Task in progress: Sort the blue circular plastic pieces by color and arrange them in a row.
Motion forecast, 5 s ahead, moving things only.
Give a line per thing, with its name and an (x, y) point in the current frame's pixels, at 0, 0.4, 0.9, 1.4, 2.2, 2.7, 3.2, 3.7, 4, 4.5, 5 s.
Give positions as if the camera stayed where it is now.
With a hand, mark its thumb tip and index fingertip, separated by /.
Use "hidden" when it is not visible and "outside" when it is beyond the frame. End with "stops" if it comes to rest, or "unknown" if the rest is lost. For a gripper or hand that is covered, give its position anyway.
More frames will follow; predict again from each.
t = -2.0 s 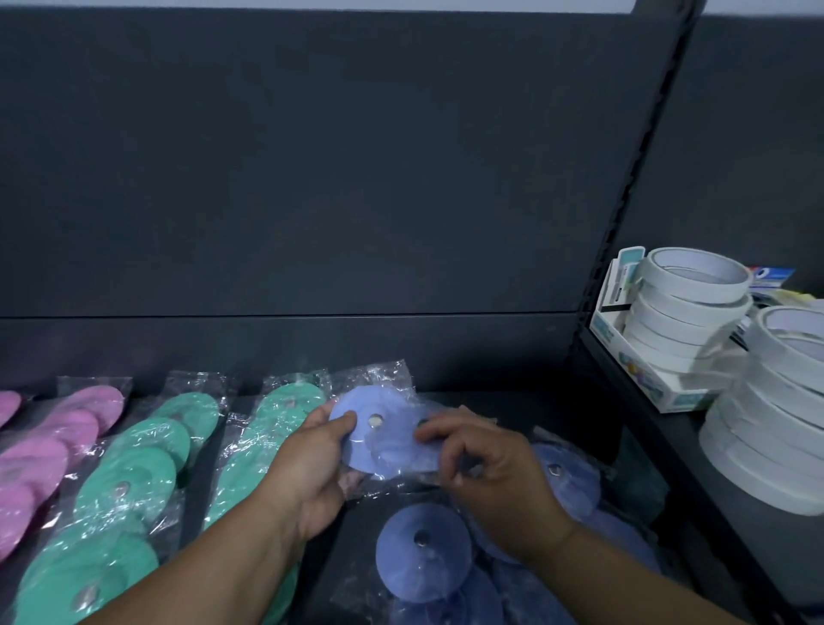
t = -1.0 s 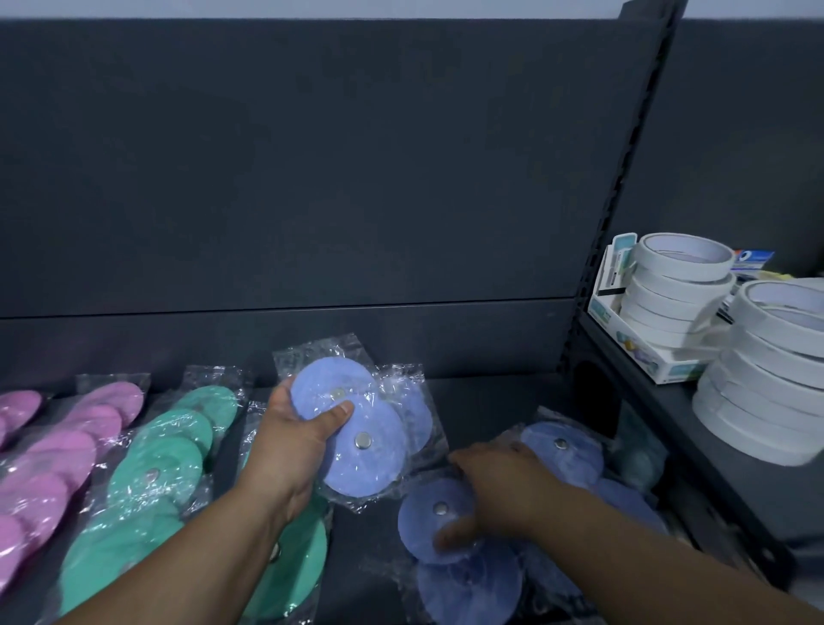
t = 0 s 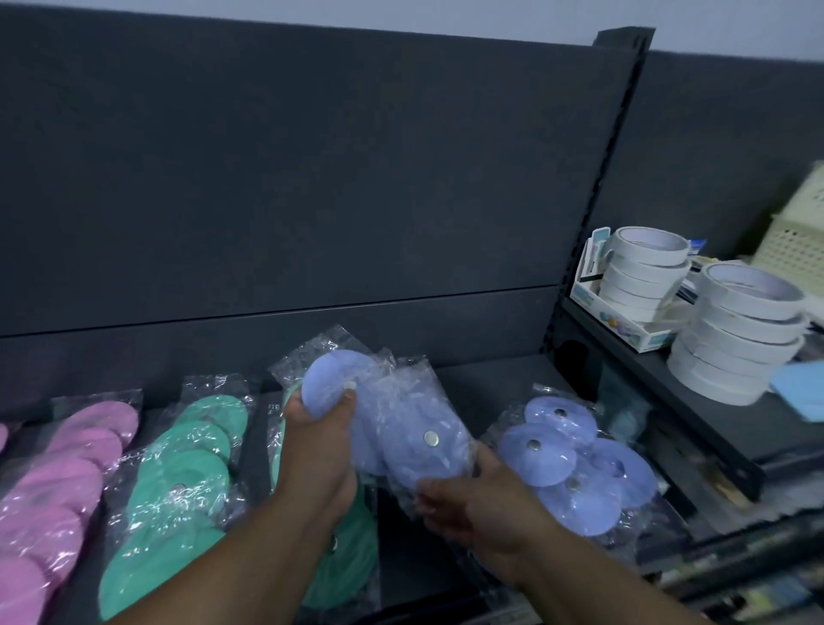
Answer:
bunch of wrapped blue discs: (357, 406) (388, 392) (412, 439) (420, 431) (440, 483) stops
wrapped blue disc: (426, 441) (435, 436) (428, 543) hidden hidden (405, 543) stops
wrapped blue disc: (560, 419) (560, 419) (560, 419) (560, 419) (515, 413) (525, 371) (449, 422) (425, 425) (455, 402) (459, 397) (414, 396)
wrapped blue disc: (537, 454) (537, 454) (529, 448) (539, 453) (532, 462) (532, 462) (514, 467) (542, 390) (515, 444) (511, 441) (467, 434)
left hand: (351, 388)/(337, 374) (416, 392)/(363, 364) (433, 489)/(415, 437) (529, 501)/(458, 435) (536, 501)/(465, 438) (519, 445)/(459, 404) (455, 404)/(446, 420) (421, 421)/(412, 408) (433, 405)/(446, 387) (445, 402)/(466, 394) (416, 412)/(422, 404)
right hand: (414, 486)/(430, 445) (427, 482)/(434, 453) (506, 471)/(505, 403) (515, 479)/(511, 424) (536, 421)/(551, 384) (556, 352)/(566, 337) (515, 453)/(520, 416) (554, 378)/(552, 393) (526, 430)/(535, 443) (523, 426)/(536, 437) (516, 531)/(515, 467)

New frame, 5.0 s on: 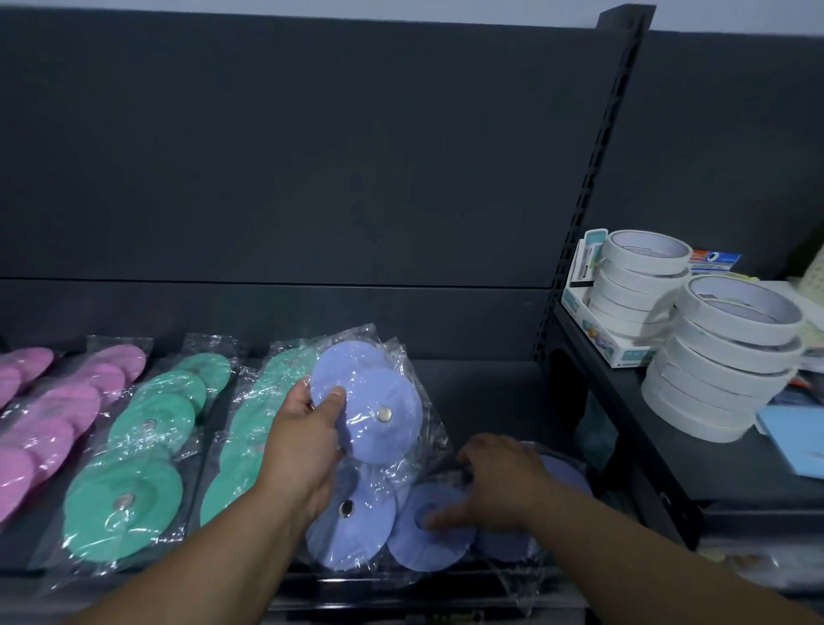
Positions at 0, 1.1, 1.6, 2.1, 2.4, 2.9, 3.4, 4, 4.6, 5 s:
wrapped blue disc: (350, 374) (350, 377) (371, 363) (378, 356) (376, 351) (434, 348) (455, 368) (467, 376) stops
wrapped blue disc: (381, 415) (384, 411) (396, 386) (402, 381) (396, 377) (439, 372) (460, 384) (477, 390) stops
wrapped blue disc: (431, 526) (470, 365) (422, 426) (427, 421) (418, 415) (444, 418) (461, 421) (481, 429) (480, 418) (480, 418)
wrapped blue disc: (506, 535) (506, 535) (506, 535) (501, 515) (503, 490) (501, 501) (501, 501) (501, 501) (507, 525) (505, 534)
wrapped blue disc: (564, 478) (564, 478) (564, 478) (564, 478) (564, 478) (564, 478) (564, 478) (564, 478) (494, 456) (545, 531)
left hand: (343, 388)/(348, 380) (345, 388)/(352, 370) (392, 381)/(377, 357) (397, 384)/(380, 349) (390, 379)/(377, 342) (433, 371)/(433, 337) (461, 379)/(478, 362) (479, 391)/(463, 352) (518, 552)/(514, 463) (514, 608)/(515, 484)
right hand: (423, 523)/(456, 465) (475, 391)/(482, 379) (409, 476)/(412, 442) (493, 505)/(546, 431) (491, 494)/(529, 429) (472, 375)/(492, 372) (458, 387)/(482, 377) (487, 392)/(494, 387) (509, 487)/(559, 463) (543, 496)/(590, 459)

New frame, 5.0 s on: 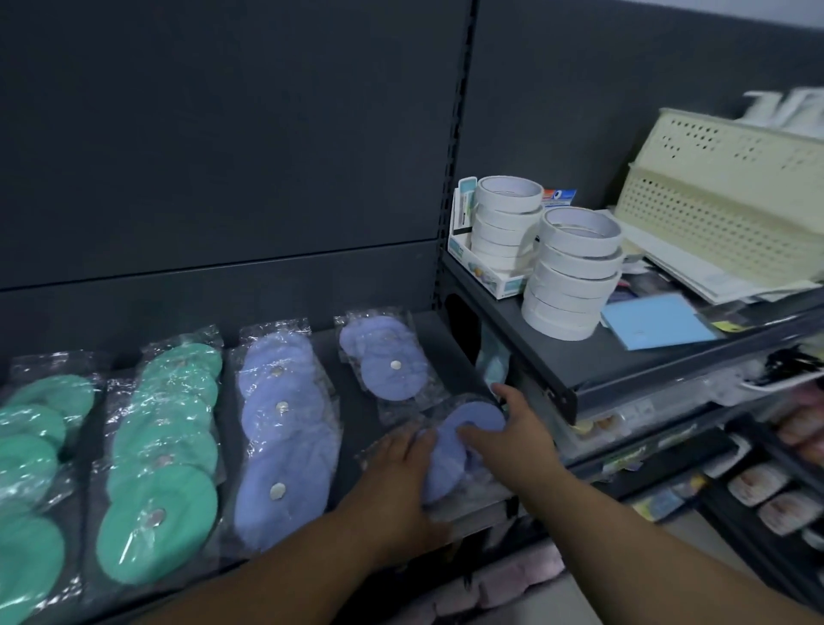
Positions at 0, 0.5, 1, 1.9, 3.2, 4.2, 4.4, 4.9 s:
wrapped blue disc: (435, 464) (417, 419) (361, 405) (427, 460) (433, 453) stops
wrapped blue disc: (474, 428) (464, 390) (485, 389) (474, 418) (414, 408) stops
left hand: (453, 520)/(436, 419) (441, 432)/(437, 424) (374, 399)/(344, 349) (422, 448)/(355, 414) (401, 419)/(397, 395) (406, 389)/(402, 361) (387, 366)/(382, 342) (380, 344)/(383, 326)
right hand: (461, 421)/(492, 380) (458, 406)/(455, 390) (476, 397)/(466, 381) (464, 428)/(454, 427) (442, 367)/(452, 395) (415, 374)/(418, 350) (416, 353)/(417, 338) (406, 338)/(407, 325)

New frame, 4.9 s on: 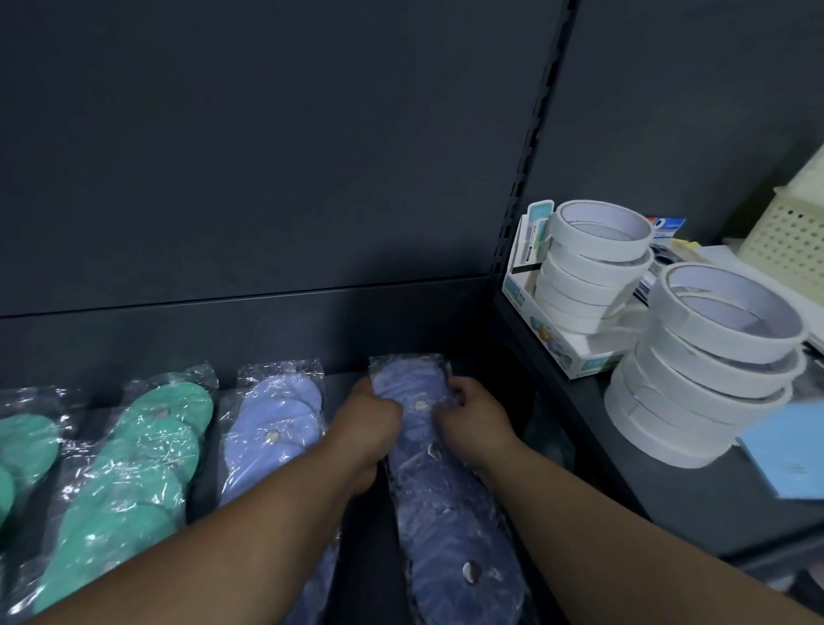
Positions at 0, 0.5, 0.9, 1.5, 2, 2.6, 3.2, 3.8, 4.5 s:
bunch of wrapped blue discs: (272, 441) (272, 441) (272, 441) (272, 441) (272, 441) (272, 441) (272, 441) (282, 470) (281, 473)
wrapped blue disc: (241, 617) (241, 617) (241, 617) (241, 617) (241, 617) (241, 617) (241, 617) (298, 606) (301, 598)
wrapped blue disc: (466, 573) (466, 573) (466, 573) (466, 573) (468, 571) (460, 569) (474, 557) (489, 544) (489, 544)
wrapped blue disc: (444, 505) (444, 505) (444, 505) (447, 508) (445, 504) (444, 497) (452, 491) stops
left hand: (403, 415)/(410, 384) (412, 419)/(401, 384) (407, 427)/(391, 381) (428, 502)/(411, 438) (416, 527)/(395, 471) (445, 568)/(426, 508) (462, 589)/(412, 502) outside/(260, 530) (279, 566)/(214, 482)
right hand: (437, 403)/(441, 380) (437, 412)/(437, 392) (438, 409)/(443, 377) (459, 476)/(462, 438) (473, 495)/(494, 453) (476, 521)/(492, 495) (488, 543)/(488, 496) (303, 603)/(313, 537) (337, 516)/(321, 485)

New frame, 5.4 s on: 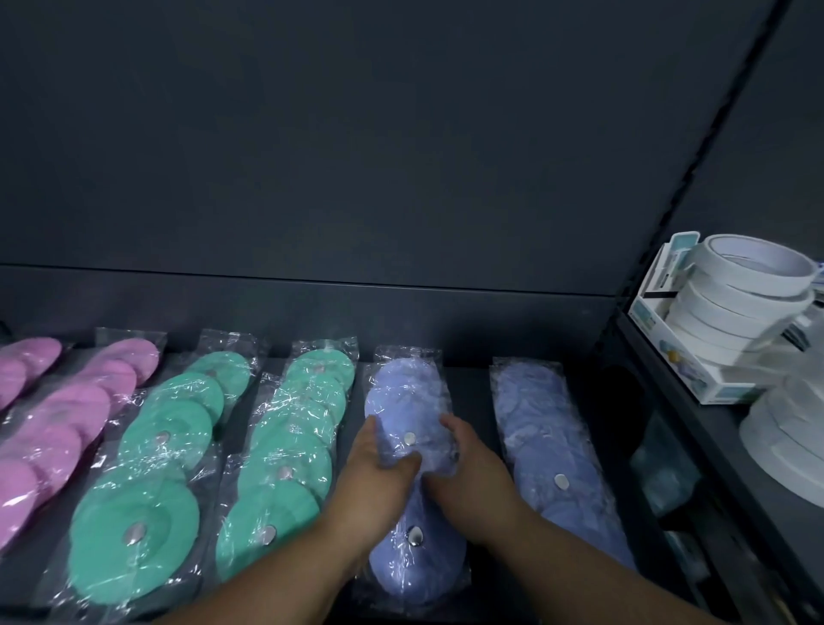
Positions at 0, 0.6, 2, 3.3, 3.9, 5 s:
bunch of wrapped blue discs: (411, 436) (423, 441) (430, 444) (425, 443) (430, 443) (436, 442)
wrapped blue disc: (416, 548) (420, 547) (431, 555) (436, 552) (442, 550) (446, 558)
left hand: (424, 452)/(374, 408) (419, 429)/(390, 381) (415, 468)/(404, 415) (405, 531)/(399, 465) (427, 524)/(399, 453) (425, 413)/(419, 410)
right hand: (419, 465)/(436, 408) (445, 407)/(444, 376) (455, 436)/(449, 394) (452, 497)/(467, 454) (465, 516)/(469, 470) (441, 425)/(456, 393)

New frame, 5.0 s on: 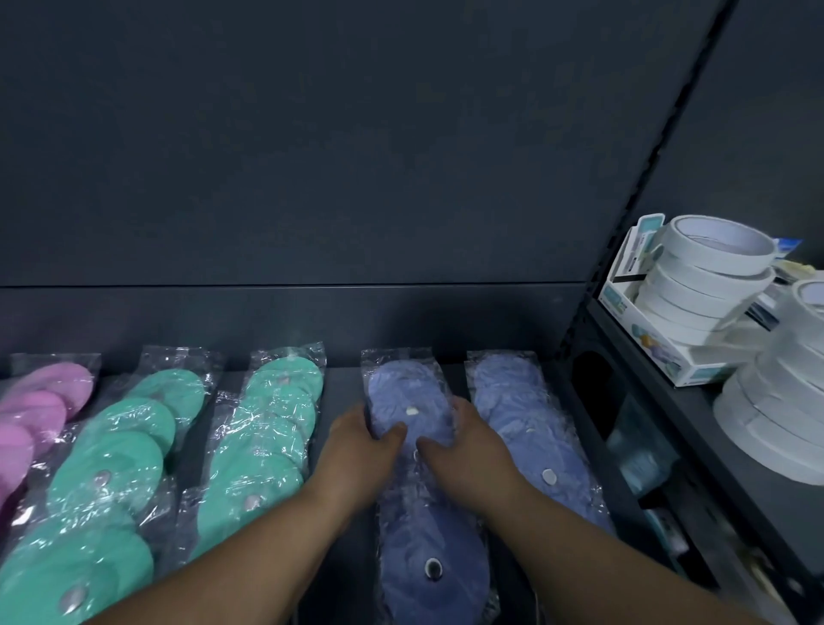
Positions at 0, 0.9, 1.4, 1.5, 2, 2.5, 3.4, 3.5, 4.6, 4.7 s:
bunch of wrapped green discs: (257, 470) (257, 470) (257, 470) (257, 470) (257, 470) (269, 478) (286, 483) (290, 482) (306, 486) (305, 488)
left hand: (402, 419)/(396, 416) (407, 499)/(396, 462) (430, 572)/(395, 485) (427, 586)/(399, 491) (446, 589)/(397, 495) (234, 535)/(207, 474) (255, 548)/(229, 451) (256, 548)/(234, 450) (276, 413)/(284, 376) (269, 411)/(277, 379)
right hand: (420, 431)/(433, 395) (442, 493)/(460, 427) (454, 586)/(442, 516) (453, 593)/(448, 523) (457, 579)/(454, 495) (290, 581)/(308, 484) (244, 553)/(271, 461) (260, 554)/(298, 446) (287, 418)/(319, 369) (286, 416)/(316, 369)

